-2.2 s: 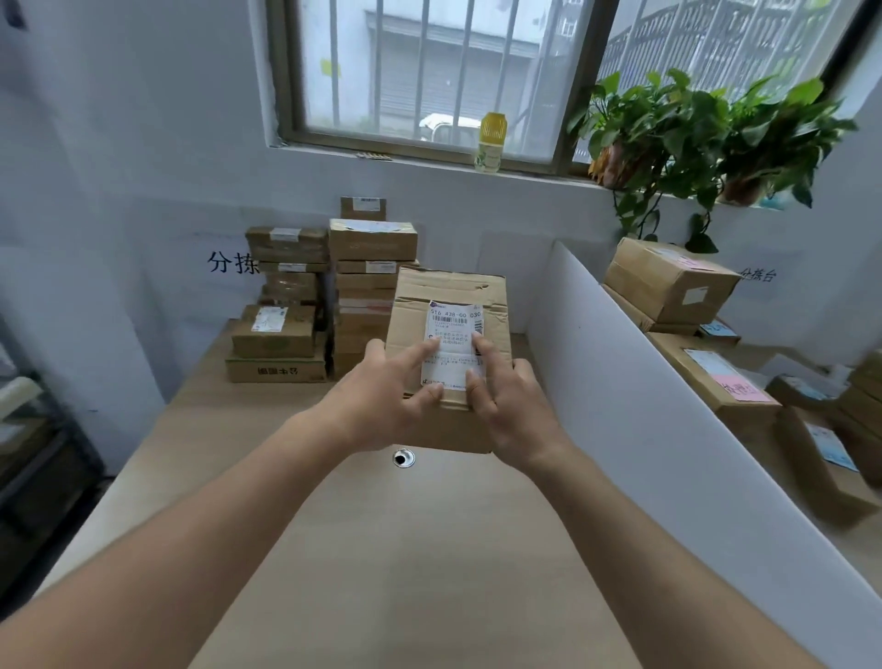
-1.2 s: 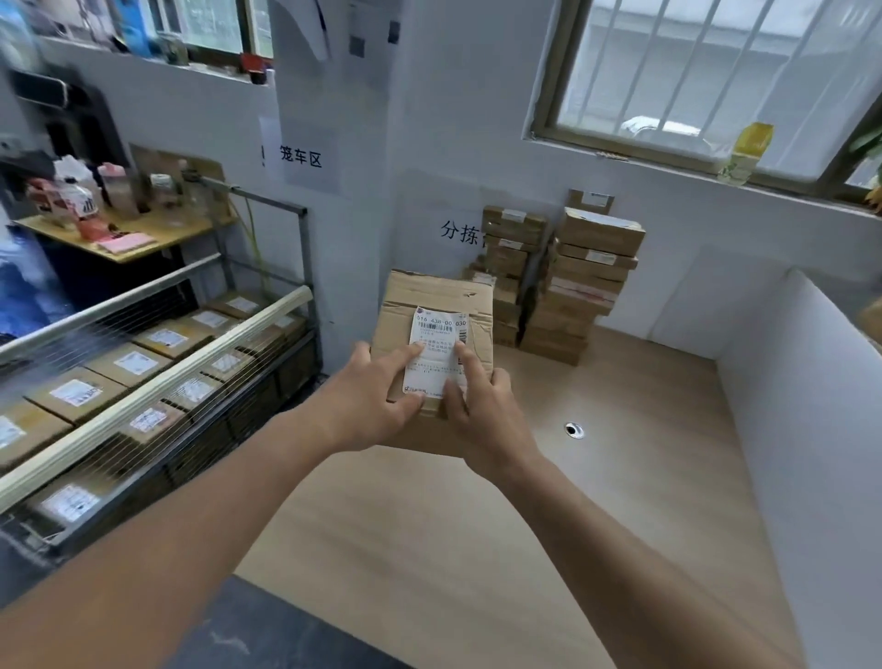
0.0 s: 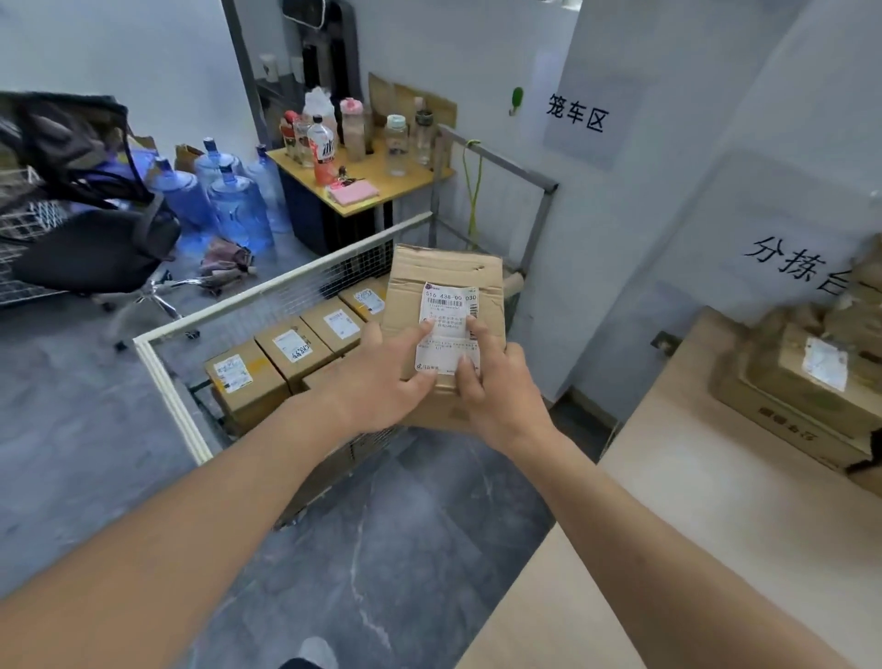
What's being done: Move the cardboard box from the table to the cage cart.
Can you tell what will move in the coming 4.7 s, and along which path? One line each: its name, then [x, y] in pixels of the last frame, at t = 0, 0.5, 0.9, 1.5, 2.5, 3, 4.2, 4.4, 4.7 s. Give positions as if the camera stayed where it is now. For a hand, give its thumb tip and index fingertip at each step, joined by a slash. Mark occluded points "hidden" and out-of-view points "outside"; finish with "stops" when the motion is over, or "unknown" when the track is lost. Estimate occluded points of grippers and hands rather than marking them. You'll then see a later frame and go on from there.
worn cardboard box with white shipping label: [444, 328] [321, 279] [280, 291] [276, 351] [270, 404] [274, 414] stops
left hand: [435, 366]/[429, 314] [318, 308]/[316, 275] [281, 309]/[277, 288] [277, 353]/[268, 351] [273, 414]/[259, 401] [283, 426]/[263, 409] [262, 404]/[263, 396] [252, 389]/[256, 379] [256, 339]/[265, 329]
right hand: [464, 351]/[474, 313] [341, 300]/[350, 271] [298, 303]/[307, 285] [289, 342]/[289, 340] [285, 409]/[270, 389] [306, 412]/[267, 393] [281, 395]/[280, 388] [275, 379]/[280, 378] [270, 332]/[282, 331]

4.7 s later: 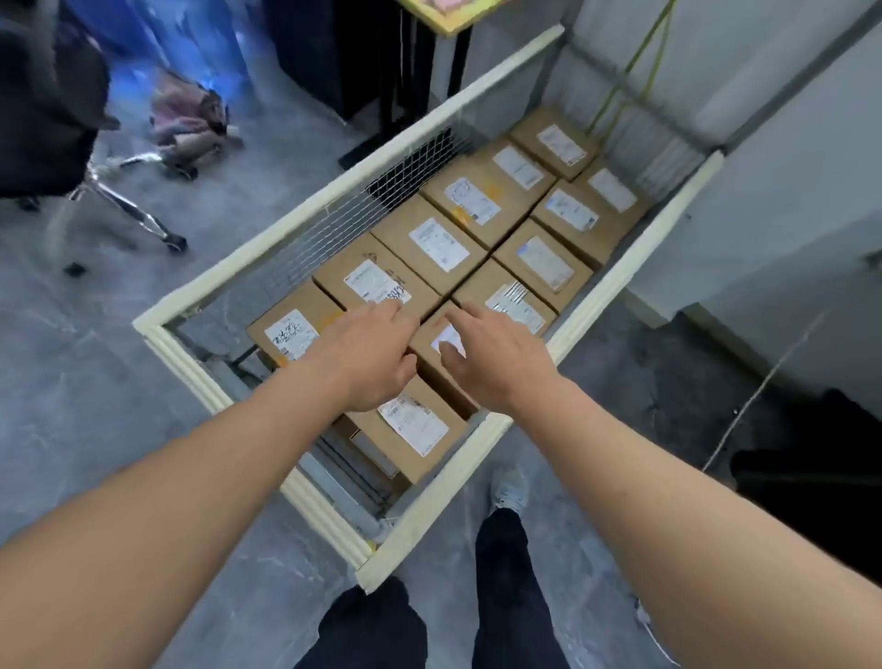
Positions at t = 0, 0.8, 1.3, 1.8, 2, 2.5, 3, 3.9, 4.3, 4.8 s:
left hand: [415, 352]/[413, 320] outside outside outside outside outside outside outside outside outside
right hand: [444, 338]/[450, 326] outside outside outside outside outside outside outside outside outside

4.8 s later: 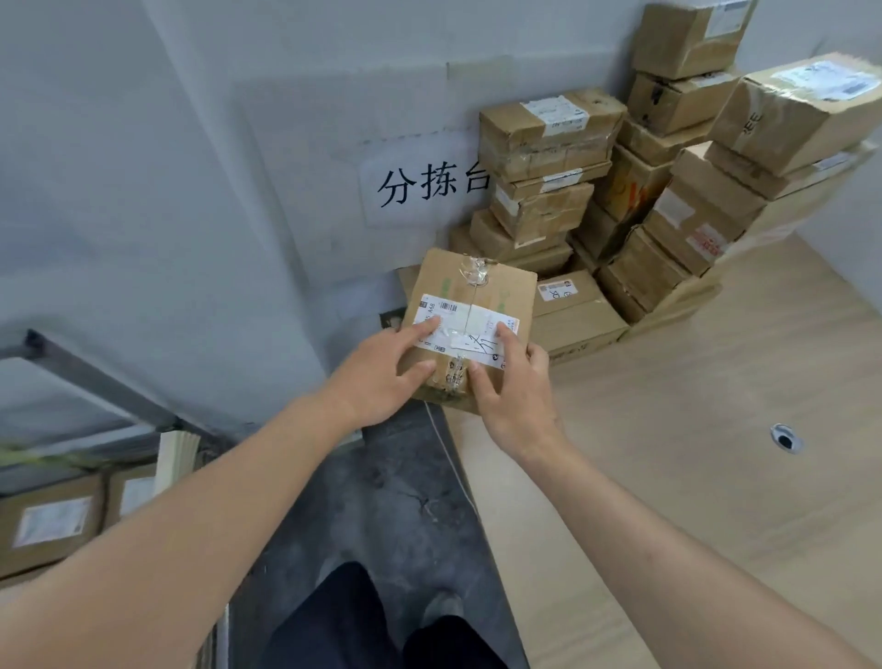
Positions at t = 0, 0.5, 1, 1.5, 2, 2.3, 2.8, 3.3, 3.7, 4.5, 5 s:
taped cardboard box with green print and wide label: [469, 323] [322, 394] [116, 525] outside outside outside outside outside outside outside outside
left hand: [432, 358]/[434, 314] [270, 459]/[266, 402] [45, 636]/[26, 569] outside outside outside outside outside outside outside outside
right hand: [474, 359]/[506, 321] [320, 446]/[344, 394] [105, 599]/[132, 520] outside outside outside outside outside outside outside outside

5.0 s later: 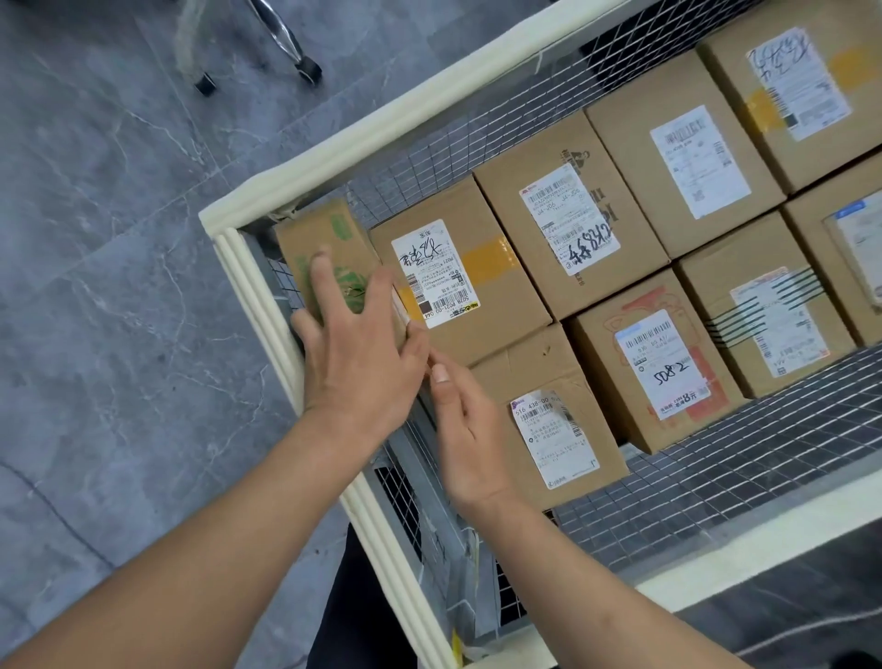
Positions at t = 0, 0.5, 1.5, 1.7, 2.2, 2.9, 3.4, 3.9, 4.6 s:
taped cardboard box with green print and wide label: [345, 283] [350, 293] [358, 293] [359, 294] [355, 301] [384, 362] [384, 362] hidden hidden
left hand: [416, 323]/[394, 272] [362, 331]/[388, 284] [371, 310]/[364, 249] [368, 314]/[365, 251] [375, 291]/[379, 270] unknown
right hand: [437, 368]/[421, 342] [378, 366]/[403, 340] [389, 365]/[397, 311] [387, 364]/[394, 309] [403, 353]/[405, 306] unknown

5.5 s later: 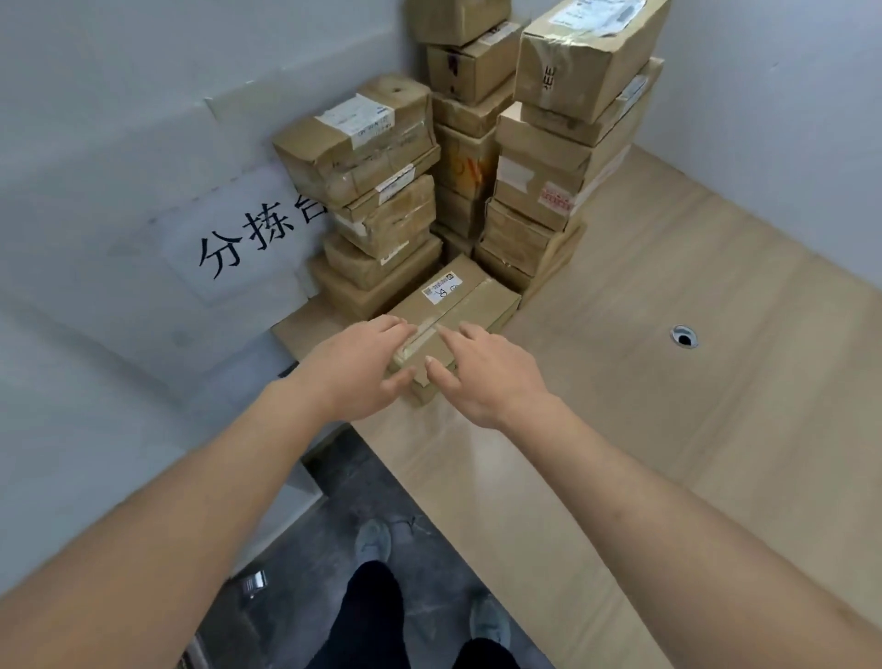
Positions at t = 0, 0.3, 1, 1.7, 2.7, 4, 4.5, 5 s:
long cardboard box with small label and Chinese lettering: [452, 314] [447, 318] [457, 344] [419, 338] outside outside outside outside
left hand: [418, 362]/[418, 318] [396, 350]/[401, 334] [413, 362]/[427, 324] [388, 392]/[378, 336] outside unknown
right hand: [428, 355]/[444, 335] [412, 353]/[433, 342] [431, 366]/[469, 341] [412, 387]/[447, 333] outside outside outside outside

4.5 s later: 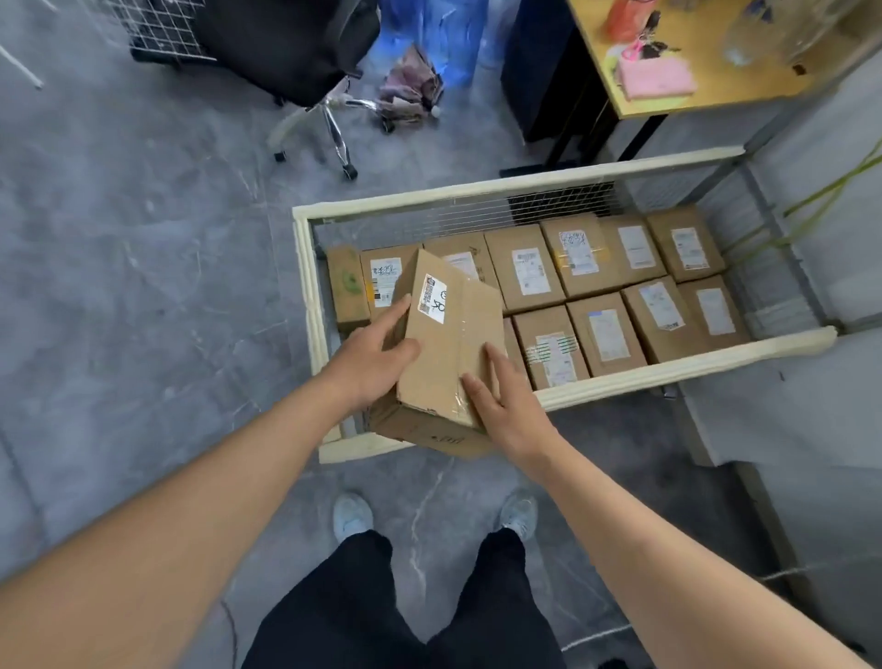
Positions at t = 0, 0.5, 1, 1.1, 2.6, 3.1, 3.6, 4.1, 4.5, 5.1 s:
long cardboard box with small label and Chinese lettering: [441, 352] [367, 355] [366, 350] [365, 351] [358, 351] [368, 349] [363, 354] [362, 371] stops
left hand: [421, 337]/[410, 290] [359, 309]/[353, 297] [380, 320]/[365, 309] [383, 321]/[368, 306] [360, 318]/[374, 298] [365, 336]/[382, 305] [365, 348]/[382, 311] [366, 357]/[383, 321] [369, 355]/[387, 320] [374, 344]/[392, 324]
right hand: [465, 373]/[489, 343] [392, 349]/[398, 351] [395, 364]/[379, 364] [392, 361]/[377, 363] [334, 392]/[383, 355] [348, 395]/[396, 354] [346, 401]/[390, 361] [369, 397]/[382, 372] [370, 401]/[390, 351] [370, 378]/[394, 348]

